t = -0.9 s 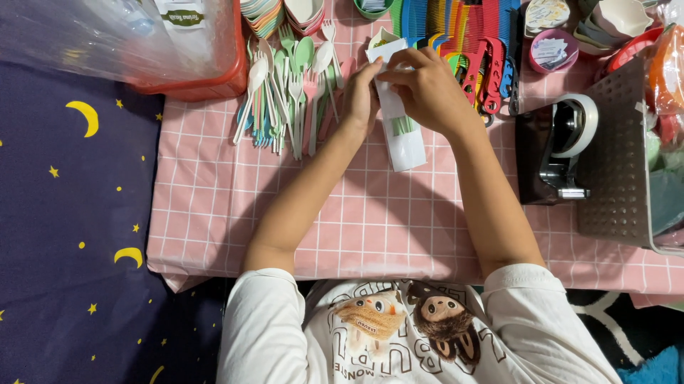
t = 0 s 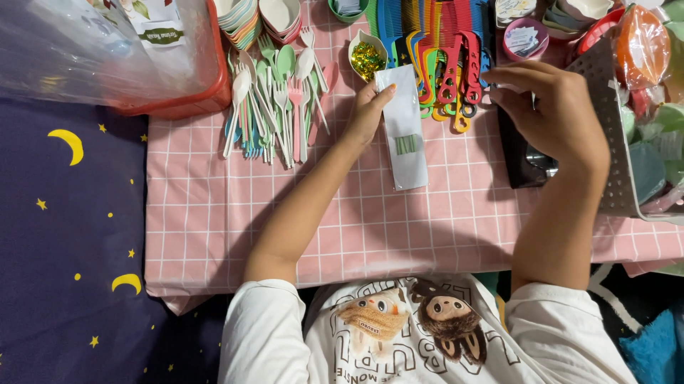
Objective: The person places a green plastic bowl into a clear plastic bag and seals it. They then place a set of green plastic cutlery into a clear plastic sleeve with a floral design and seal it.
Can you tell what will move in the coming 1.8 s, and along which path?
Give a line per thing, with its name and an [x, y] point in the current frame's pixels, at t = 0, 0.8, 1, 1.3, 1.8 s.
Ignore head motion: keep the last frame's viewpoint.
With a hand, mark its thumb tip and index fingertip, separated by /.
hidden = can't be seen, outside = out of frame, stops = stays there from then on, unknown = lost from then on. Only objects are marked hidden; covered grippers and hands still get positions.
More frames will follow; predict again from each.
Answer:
plastic sleeve with green cutlery: [402, 128] [410, 137] stops
left hand: [395, 87]/[394, 80] [406, 95]/[411, 88] stops
right hand: [497, 89]/[485, 75] [570, 155]/[562, 164] [572, 156]/[564, 168] [581, 159]/[575, 157] [579, 154]/[576, 159]

